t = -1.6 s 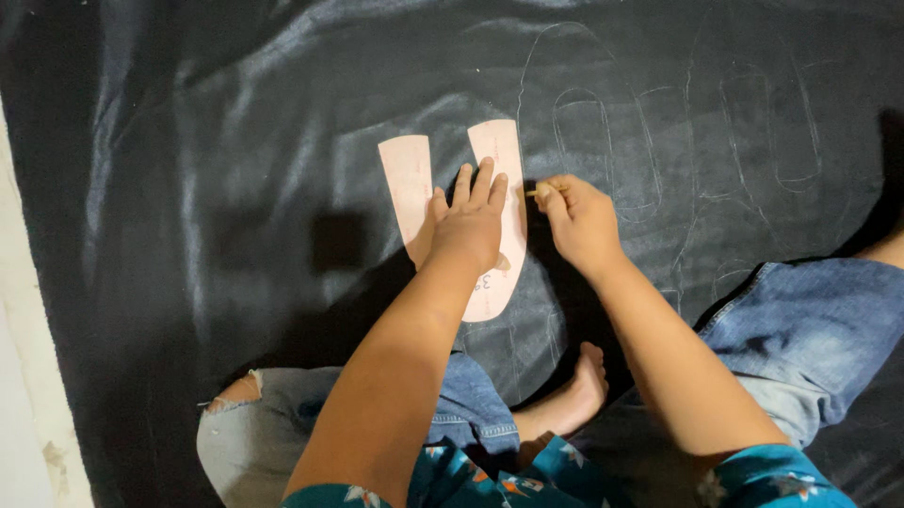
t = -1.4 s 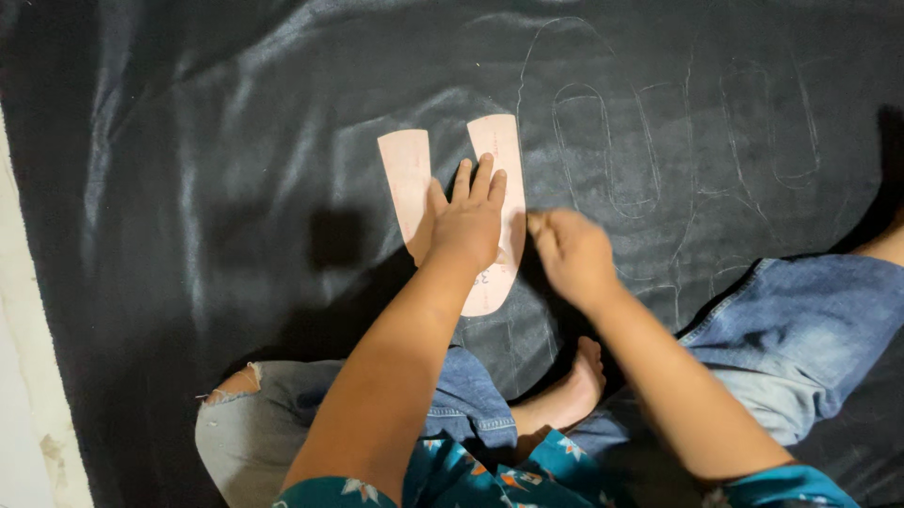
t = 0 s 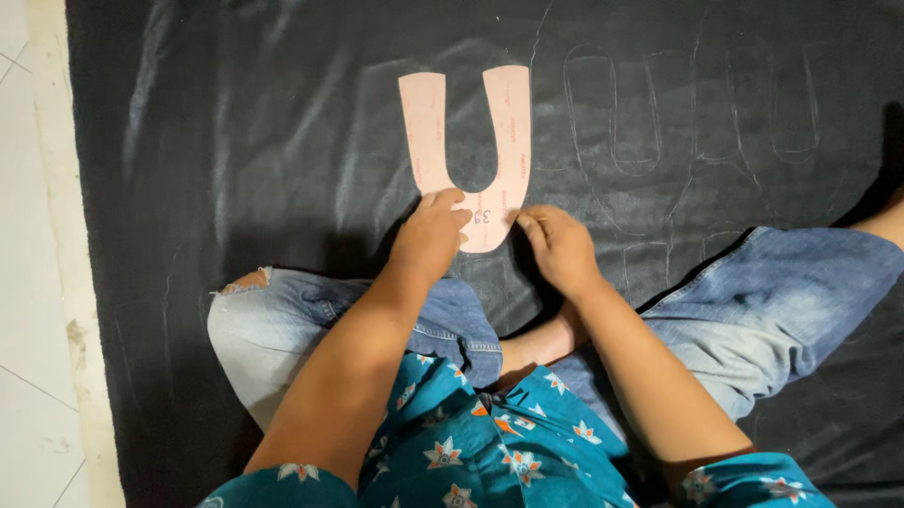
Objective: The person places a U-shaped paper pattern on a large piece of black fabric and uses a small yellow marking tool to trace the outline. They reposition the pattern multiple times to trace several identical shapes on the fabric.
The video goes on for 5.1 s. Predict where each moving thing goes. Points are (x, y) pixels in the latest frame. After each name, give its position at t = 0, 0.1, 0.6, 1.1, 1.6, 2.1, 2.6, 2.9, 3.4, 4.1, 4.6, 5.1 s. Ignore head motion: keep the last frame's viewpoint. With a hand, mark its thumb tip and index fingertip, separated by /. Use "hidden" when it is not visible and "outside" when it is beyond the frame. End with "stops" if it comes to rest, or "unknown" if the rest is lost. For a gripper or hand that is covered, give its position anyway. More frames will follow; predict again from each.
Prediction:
small yellow marking tool: (520, 213) (516, 220) (497, 249) (466, 249) (456, 239) (459, 239) (521, 236) (544, 194) (475, 232) (460, 218) (503, 213) (541, 209)
left hand: (462, 239)/(470, 217) (460, 239)/(471, 216) (464, 238)/(472, 213) (459, 230)/(454, 213) (448, 214)/(454, 205) (446, 216)/(456, 214) (463, 229)/(457, 216) (469, 231)/(471, 221) (516, 280)/(512, 283) (516, 277)/(510, 275) (520, 277)/(513, 273) (461, 203)/(455, 212)
right hand: (520, 225)/(518, 221) (517, 229)/(516, 225) (500, 253)/(498, 247) (479, 263)/(475, 254) (465, 247)/(464, 238) (468, 250)/(467, 241) (514, 240)/(519, 237) (536, 197)/(537, 191) (475, 242)/(471, 240) (458, 226)/(456, 224) (483, 248)/(479, 247) (533, 218)/(519, 205)

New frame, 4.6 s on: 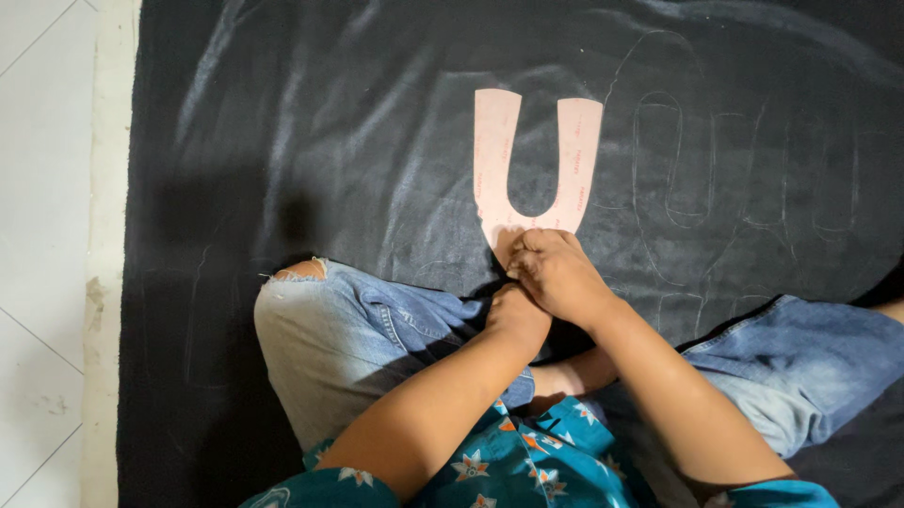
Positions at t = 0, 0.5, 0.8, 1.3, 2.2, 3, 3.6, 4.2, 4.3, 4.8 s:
pink U-shaped paper pattern: (530, 223) (526, 222) (529, 219) (463, 195) (503, 67) stops
small yellow marking tool: (541, 238) (576, 239) (571, 238) (589, 262) (570, 181) (554, 189) (575, 196) (569, 199) stops
left hand: (538, 300)/(530, 295) (502, 220)/(493, 227) (486, 210)/(485, 211) (412, 189)/(423, 177) (439, 176)/(430, 145) stops
right hand: (520, 270)/(516, 269) (568, 247)/(555, 231) (563, 250)/(554, 230) (609, 242)/(567, 251) (542, 183)/(544, 183) (539, 212)/(549, 174) (554, 208)/(556, 184) (543, 210)/(550, 183) stops

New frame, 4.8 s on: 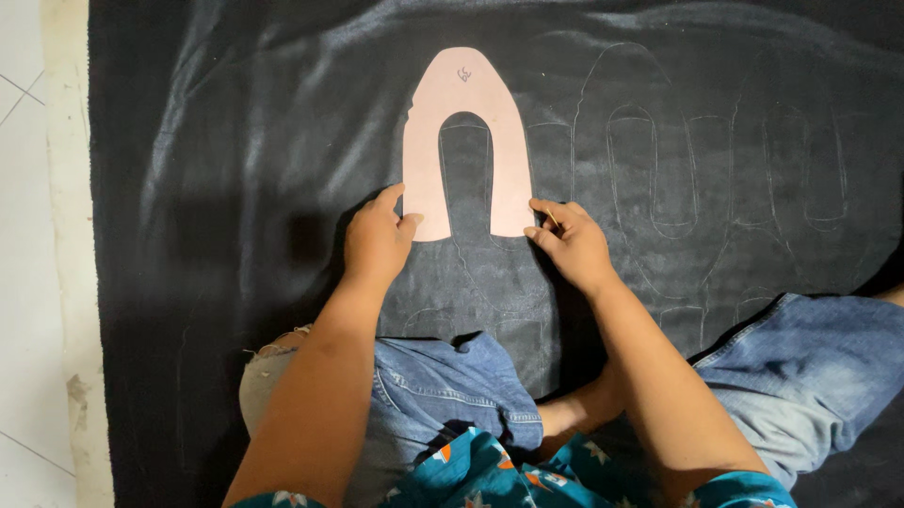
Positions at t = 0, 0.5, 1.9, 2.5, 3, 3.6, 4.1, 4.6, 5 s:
small yellow marking tool: (551, 217) (551, 219) (552, 220) (552, 220) (552, 220) (548, 218) (546, 220) (546, 218) (507, 177)
left hand: (417, 218)/(399, 187) (417, 217)/(399, 187) (415, 225)/(409, 184) (416, 225)/(411, 185) (413, 223)/(412, 186) (412, 221)/(415, 184) (447, 207)/(423, 161) (486, 213)/(446, 166) (513, 225)/(470, 174)
right hand: (529, 234)/(533, 205) (529, 234)/(533, 205) (542, 230)/(532, 203) (541, 234)/(532, 204) (533, 237)/(532, 203) (533, 237)/(531, 204) (535, 241)/(535, 202) (539, 247)/(536, 196) (508, 188)/(501, 181)

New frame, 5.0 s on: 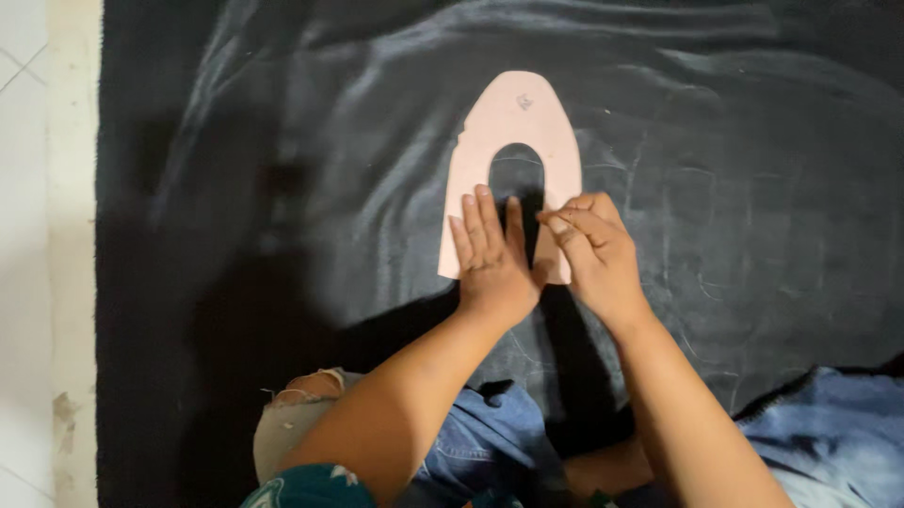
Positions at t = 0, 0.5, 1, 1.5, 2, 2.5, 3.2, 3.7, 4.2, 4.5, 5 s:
small yellow marking tool: (554, 216) (458, 252) (462, 228) (459, 227) (460, 211) (469, 170) (482, 137) (486, 125) (487, 129) (486, 131) (491, 120)
left hand: (546, 259)/(507, 200) (540, 250)/(518, 196) (544, 261)/(520, 216) (537, 242)/(511, 195) (542, 247)/(511, 201) (560, 272)/(519, 211) (556, 269)/(546, 203) stops
right hand: (554, 228)/(546, 219) (460, 263)/(457, 263) (470, 249)/(462, 240) (470, 258)/(461, 250) (476, 232)/(470, 224) (476, 194)/(472, 187) (475, 141)/(481, 141) (479, 128)/(483, 124) (478, 132)/(482, 128) (478, 134)/(484, 131) (485, 120)/(491, 118)

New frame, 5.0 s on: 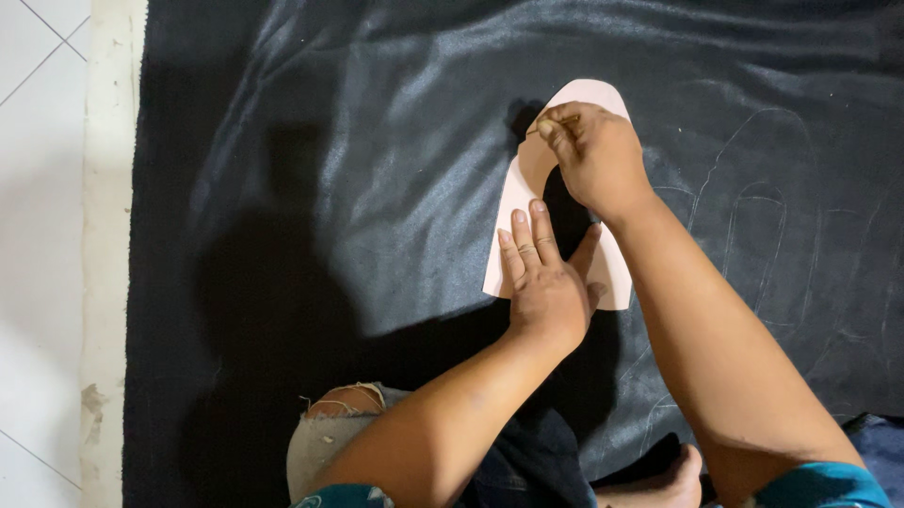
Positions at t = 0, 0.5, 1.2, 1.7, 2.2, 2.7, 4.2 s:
small yellow marking tool: (547, 127) (545, 127) (580, 81) (587, 78) (605, 73) (650, 102) (639, 88)
right hand: (541, 127)/(546, 124) (543, 124)/(547, 121) (568, 84)/(574, 85) (585, 74)/(589, 74) (599, 71)/(605, 70) (642, 95)/(650, 94) (643, 85)/(634, 89)

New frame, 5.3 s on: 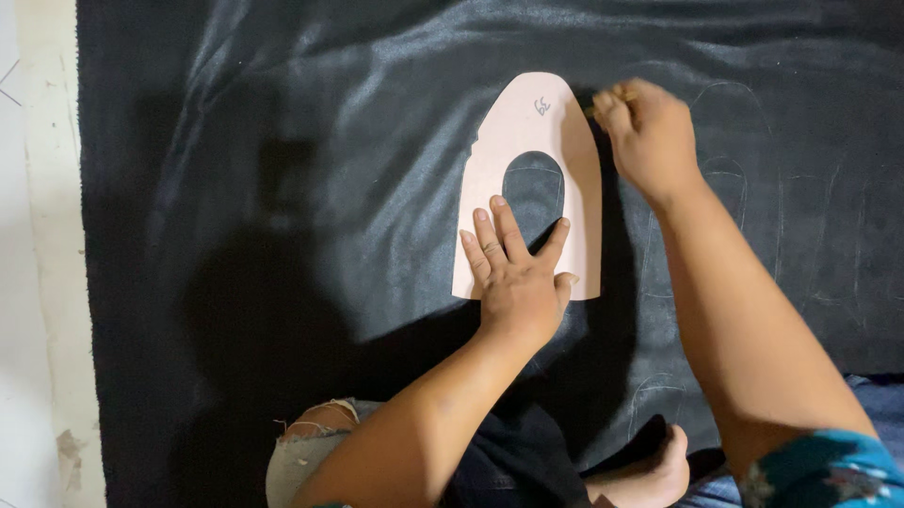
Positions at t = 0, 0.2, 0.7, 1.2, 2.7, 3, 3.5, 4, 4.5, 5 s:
small yellow marking tool: (599, 107) (590, 94) (611, 215) (613, 242) (619, 297) (618, 302) (608, 302) (567, 303) (576, 308) (610, 308)
left hand: (570, 277)/(564, 221) (571, 278)/(564, 220) (567, 274)/(559, 217) (565, 275)/(561, 217) (563, 273)/(554, 215) (556, 269)/(554, 215) (550, 270)/(544, 209) (552, 271)/(527, 201) stops
right hand: (606, 98)/(604, 107) (608, 89)/(599, 101) (622, 214)/(618, 213) (620, 240)/(617, 238) (622, 299)/(615, 294) (620, 302)/(614, 297) (606, 305)/(602, 298) (581, 313)/(575, 306) (577, 315)/(571, 308) (607, 311)/(605, 304)

